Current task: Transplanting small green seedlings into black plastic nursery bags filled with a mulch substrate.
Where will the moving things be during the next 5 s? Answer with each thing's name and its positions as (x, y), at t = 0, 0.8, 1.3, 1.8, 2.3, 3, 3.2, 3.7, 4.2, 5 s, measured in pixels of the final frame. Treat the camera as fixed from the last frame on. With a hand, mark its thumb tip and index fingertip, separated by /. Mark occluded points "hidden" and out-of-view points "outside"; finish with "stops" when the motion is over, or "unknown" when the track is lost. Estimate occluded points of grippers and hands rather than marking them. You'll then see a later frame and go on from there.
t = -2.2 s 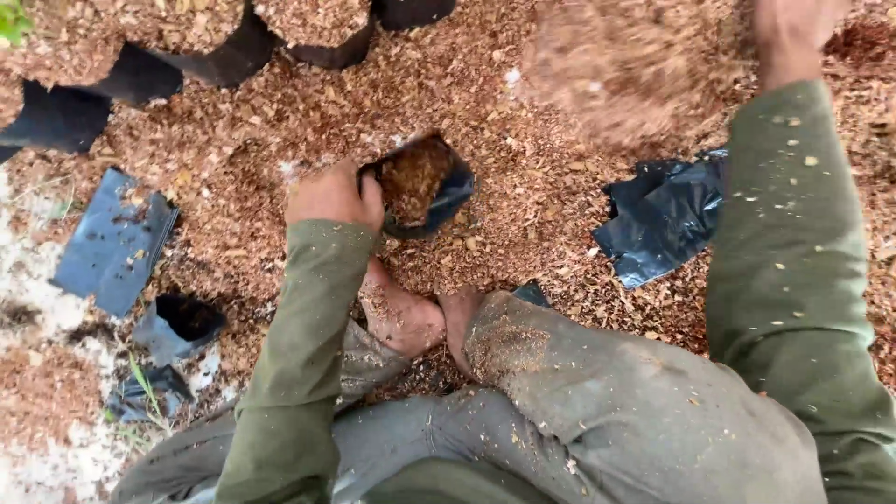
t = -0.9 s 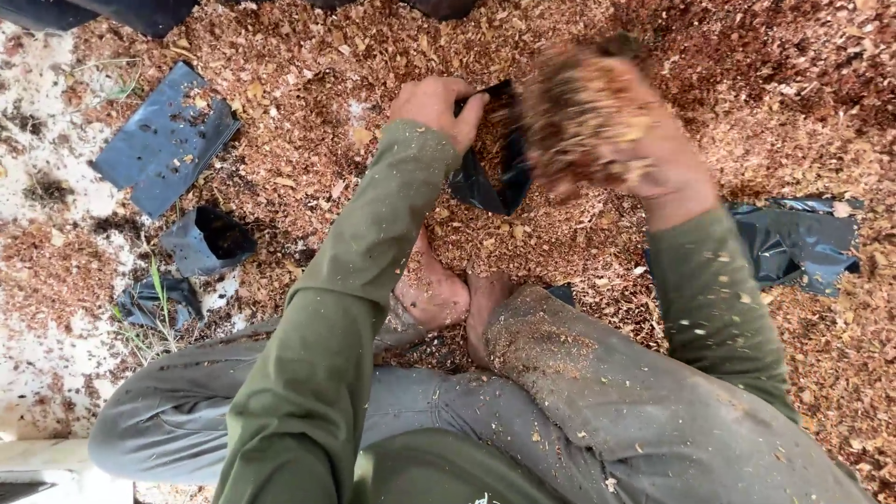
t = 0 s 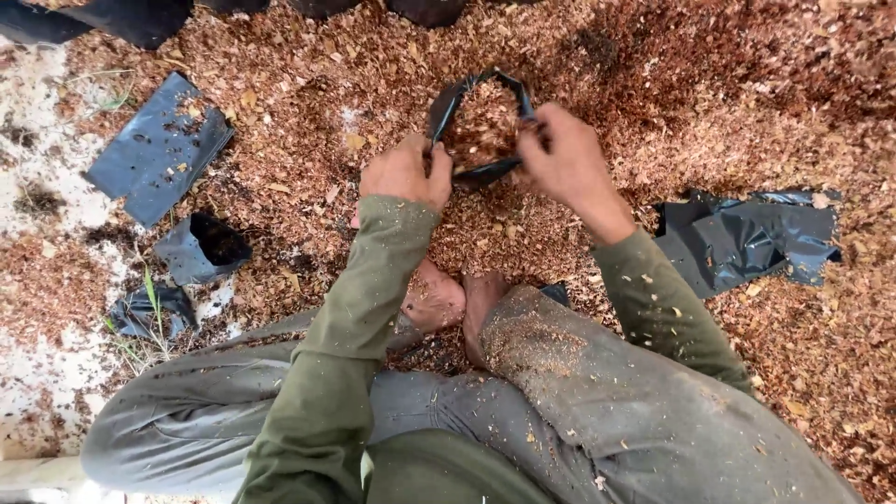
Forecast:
large black nursery bag: (480, 129) (480, 125) (479, 148) (471, 149) (475, 141) (479, 130) (473, 131) (480, 127) (483, 120) (477, 113)
left hand: (433, 150)/(427, 162) (444, 113)/(422, 136) (431, 149)/(417, 164) (427, 135)/(418, 159) (432, 112)/(433, 146) (463, 174)/(455, 169) (442, 184)/(454, 177) (444, 131)/(417, 92) (431, 105)/(434, 99) (420, 115)/(399, 62)
right hand: (527, 141)/(524, 136) (534, 121)/(528, 101) (542, 129)/(537, 137) (501, 110)/(488, 90) (475, 144)/(470, 139) (501, 197)/(482, 183) (542, 141)/(508, 124) (586, 135)/(595, 78) (487, 154)/(458, 137) (484, 146)/(465, 153)

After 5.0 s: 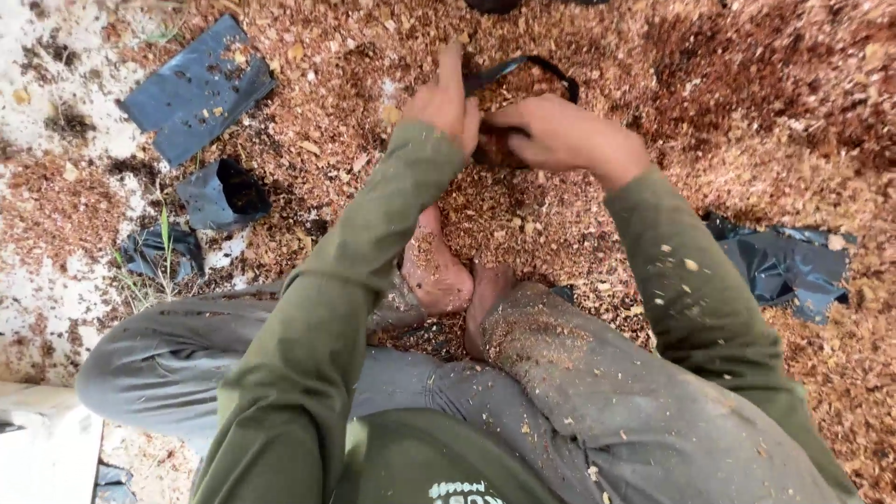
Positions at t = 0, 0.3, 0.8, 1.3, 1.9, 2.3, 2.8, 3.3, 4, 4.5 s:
large black nursery bag: (521, 106) (524, 118) (523, 107) (510, 121) (516, 129) (515, 134) (504, 127) (514, 142) (522, 130) (523, 117)
left hand: (465, 99)/(454, 42) (474, 144)/(486, 145) (508, 172)/(513, 137) (488, 97)/(480, 50) (472, 103)/(476, 93) (533, 93)/(541, 89) (482, 97)/(479, 84) (500, 88)/(507, 82) (487, 91)/(493, 84) (480, 89)/(478, 82)
right hand: (522, 140)/(501, 145) (522, 209)/(502, 182) (557, 179)/(534, 144) (550, 133)/(510, 123) (569, 115)/(568, 116) (539, 136)/(529, 136) (520, 132)/(501, 108) (549, 137)/(511, 109) (588, 146)/(597, 92) (569, 114)/(564, 102)

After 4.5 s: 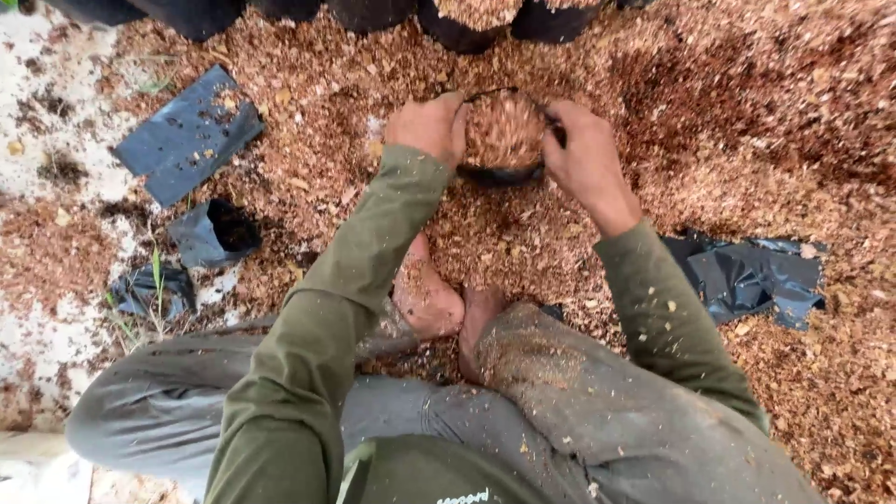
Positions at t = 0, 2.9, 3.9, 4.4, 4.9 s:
large black nursery bag: (503, 137) (534, 34) stops
green seedling with root ball: hidden outside (431, 74) (448, 70) (456, 58)
small black plastic seedling bag: hidden outside (355, 97) (372, 101) (397, 112)
left hand: (460, 112)/(458, 106) outside (361, 147)/(360, 144) (318, 130)/(371, 152) (402, 161)/(412, 172)
right hand: (546, 134)/(541, 123) (453, 316)/(417, 307) (408, 124)/(400, 64) (421, 124)/(411, 67) (447, 106)/(427, 67)

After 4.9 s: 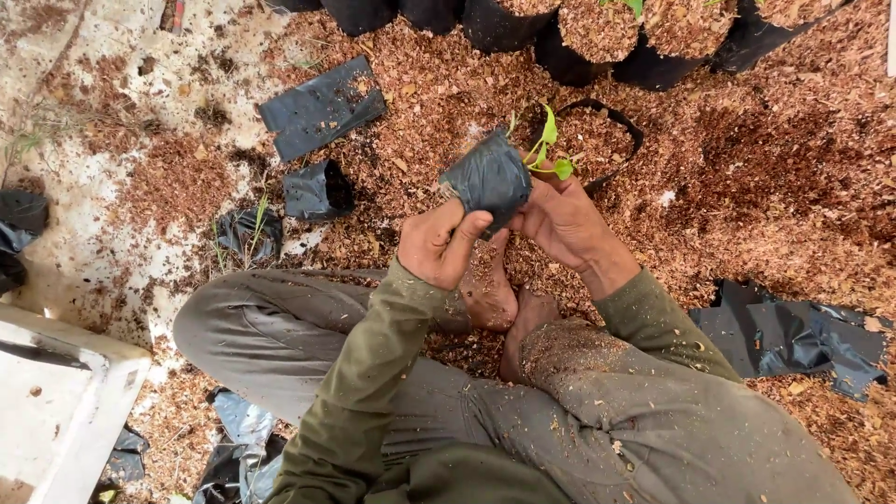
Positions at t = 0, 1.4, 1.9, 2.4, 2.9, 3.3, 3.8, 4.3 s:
green seedling with root ball: (539, 154) (549, 195) (551, 174) (546, 167) (543, 164) (490, 155) (502, 158) (471, 190)
small black plastic seedling bag: (489, 181) (486, 189) (481, 200) (471, 178) (481, 194) (438, 171) (330, 195) (325, 108)
left hand: (486, 214)/(490, 223) (411, 147)/(431, 164) (427, 190)/(442, 209) (483, 199)/(474, 185) (465, 239)/(467, 248) (371, 199)/(402, 238) (314, 212)/(300, 224) (383, 177)/(388, 166)
right hand: (523, 183)/(515, 153) (519, 198)/(520, 174) (527, 196)/(515, 170) (512, 190)/(508, 157) (517, 194)/(507, 164) (486, 171)/(490, 170) (522, 159)/(502, 135) (500, 179)/(477, 166)

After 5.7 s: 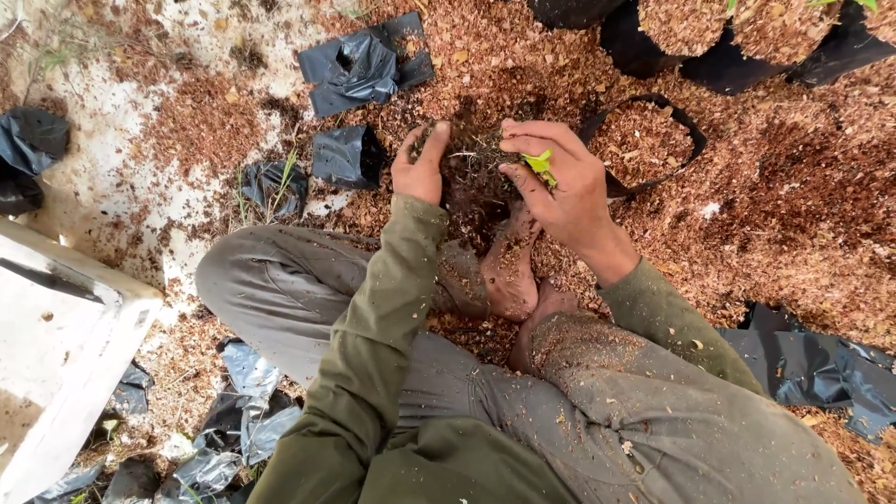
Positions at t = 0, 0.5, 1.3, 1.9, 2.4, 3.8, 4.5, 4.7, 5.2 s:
green seedling with root ball: (501, 162) (519, 144) (657, 133) (732, 101) (748, 90) (739, 98) (761, 81) (730, 92) (717, 79)
left hand: (451, 119)/(432, 127) (472, 185)/(462, 145) (470, 187)/(441, 107) (622, 155)/(619, 149) (599, 132)/(615, 118) (606, 107)/(600, 115) (616, 147)/(633, 119) (623, 139)/(622, 134) (637, 133)/(625, 130)
right hand: (502, 161)/(500, 143) (510, 129)/(512, 117) (640, 155)/(641, 134) (671, 157)/(683, 145) (662, 164)/(672, 145) (664, 173)/(663, 161) (666, 153)/(681, 128) (684, 216)/(734, 131) (693, 205)/(694, 183)

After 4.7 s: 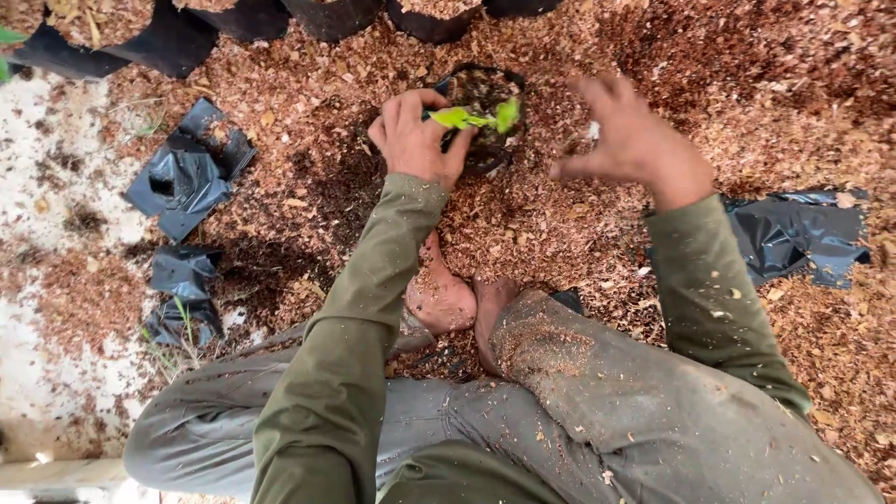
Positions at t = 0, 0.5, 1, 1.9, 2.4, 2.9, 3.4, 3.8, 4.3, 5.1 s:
green seedling with root ball: (482, 119) (460, 112) (474, 110) (472, 130) stops
left hand: (465, 123)/(461, 120) (472, 114)/(463, 112) (440, 138)/(454, 85) (429, 120)/(423, 114) (441, 141)/(451, 147) (424, 143)/(398, 147) (429, 166)/(425, 161) (423, 127)/(393, 116) (438, 152)/(436, 179) (450, 87)/(452, 73)
right hand: (555, 183)/(566, 69) (558, 170)/(551, 143) (539, 87)/(534, 62) (488, 241)/(520, 161) (518, 183)/(502, 181) (531, 134)/(552, 109) (544, 141)/(541, 122) (540, 130)/(552, 116) (495, 191)/(464, 164) (537, 109)/(474, 94)

